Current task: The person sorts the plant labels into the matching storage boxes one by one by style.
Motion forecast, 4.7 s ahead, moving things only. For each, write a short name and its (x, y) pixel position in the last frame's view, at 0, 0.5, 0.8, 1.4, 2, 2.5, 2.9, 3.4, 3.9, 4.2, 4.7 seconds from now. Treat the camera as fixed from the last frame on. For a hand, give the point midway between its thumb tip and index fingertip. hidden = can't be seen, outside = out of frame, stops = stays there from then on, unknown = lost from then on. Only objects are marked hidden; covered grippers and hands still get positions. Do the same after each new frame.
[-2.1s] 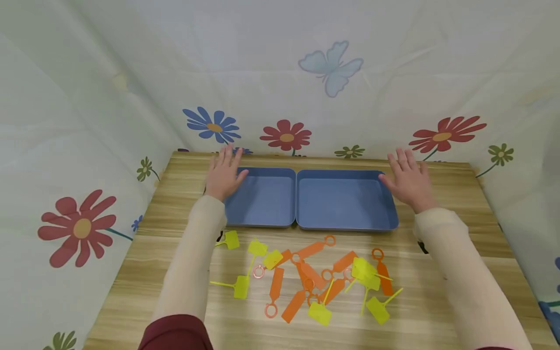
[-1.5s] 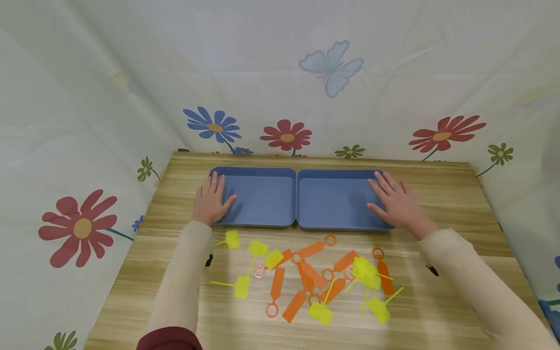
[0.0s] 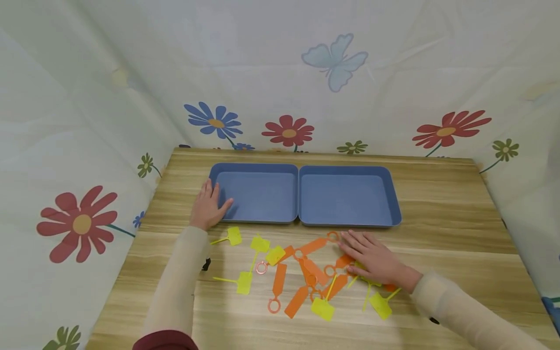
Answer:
orange plant label with ring: (342, 262) (342, 262) (341, 262) (341, 259) (342, 259) (346, 243) (340, 220) (338, 200) (343, 198) (344, 203) (345, 203)
right hand: (337, 254) (338, 257) (339, 256) (339, 254) (343, 251) (347, 238) (341, 218) (339, 202) (342, 202) (345, 204) (349, 206)

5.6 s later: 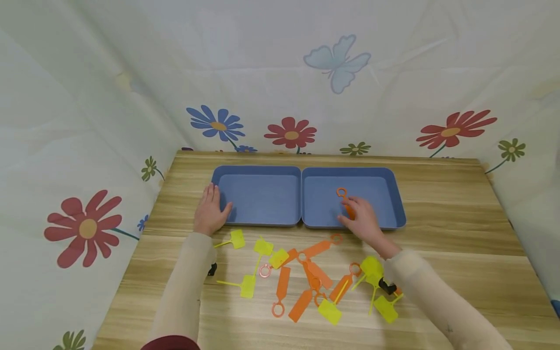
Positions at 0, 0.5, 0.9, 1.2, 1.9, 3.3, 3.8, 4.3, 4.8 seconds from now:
orange plant label with ring: (319, 248) (319, 248) (319, 248) (319, 248) (315, 254) (331, 256) (330, 257) (328, 242) (335, 217)
right hand: (333, 209) (311, 234) (306, 252) (307, 252) (309, 251) (324, 248) (321, 247) (319, 231) (327, 205)

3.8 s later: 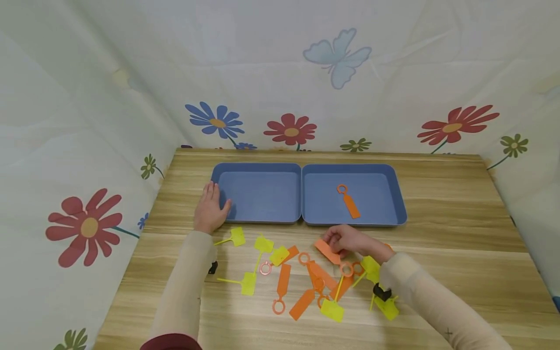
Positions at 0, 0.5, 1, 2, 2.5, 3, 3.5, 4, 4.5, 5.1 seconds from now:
orange plant label with ring: (331, 255) (328, 240) (335, 215) (351, 203) (352, 207) stops
right hand: (322, 245) (319, 229) (328, 203) (353, 194) (355, 199) (356, 202) (358, 199) (344, 209) (323, 232) (314, 262)

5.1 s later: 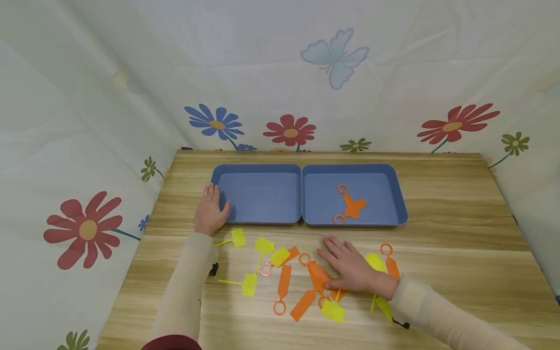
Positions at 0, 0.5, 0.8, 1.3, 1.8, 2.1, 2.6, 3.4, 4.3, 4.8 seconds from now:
orange plant label with ring: (321, 275) (321, 272) (323, 264) (320, 260) (318, 260) (317, 260) (321, 260) (320, 241) (341, 200) (354, 198)
right hand: (315, 264) (318, 266) (318, 263) (319, 259) (321, 256) (321, 256) (327, 253) (325, 238) (344, 203) (358, 201)

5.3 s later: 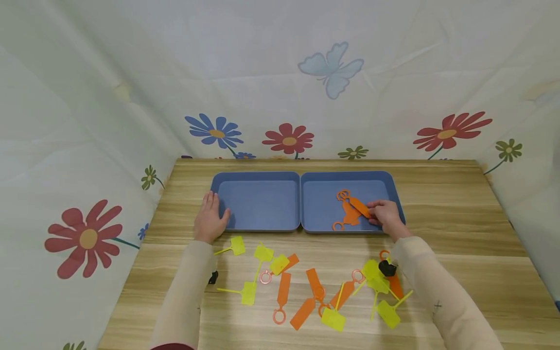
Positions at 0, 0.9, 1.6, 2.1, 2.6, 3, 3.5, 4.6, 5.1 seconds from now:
orange plant label with ring: (304, 312) (304, 312) (304, 312) (304, 312) (304, 312) (304, 312) (304, 312) (304, 304) (308, 300)
right hand: (361, 207) (363, 208) (349, 212) (332, 234) (316, 261) (306, 282) (300, 302) (302, 294) (308, 290)

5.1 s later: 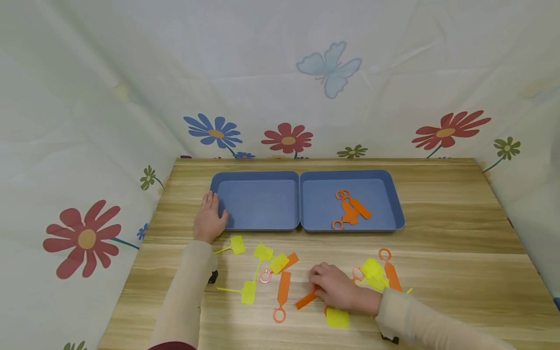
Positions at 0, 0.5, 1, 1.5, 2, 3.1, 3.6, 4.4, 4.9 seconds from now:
orange plant label with ring: (308, 298) (313, 282) (311, 260) (316, 229) (319, 213) (323, 208) (320, 211) stops
right hand: (308, 289) (314, 274) (313, 255) (316, 228) (318, 212) (322, 208) (320, 212) (323, 208) (316, 227)

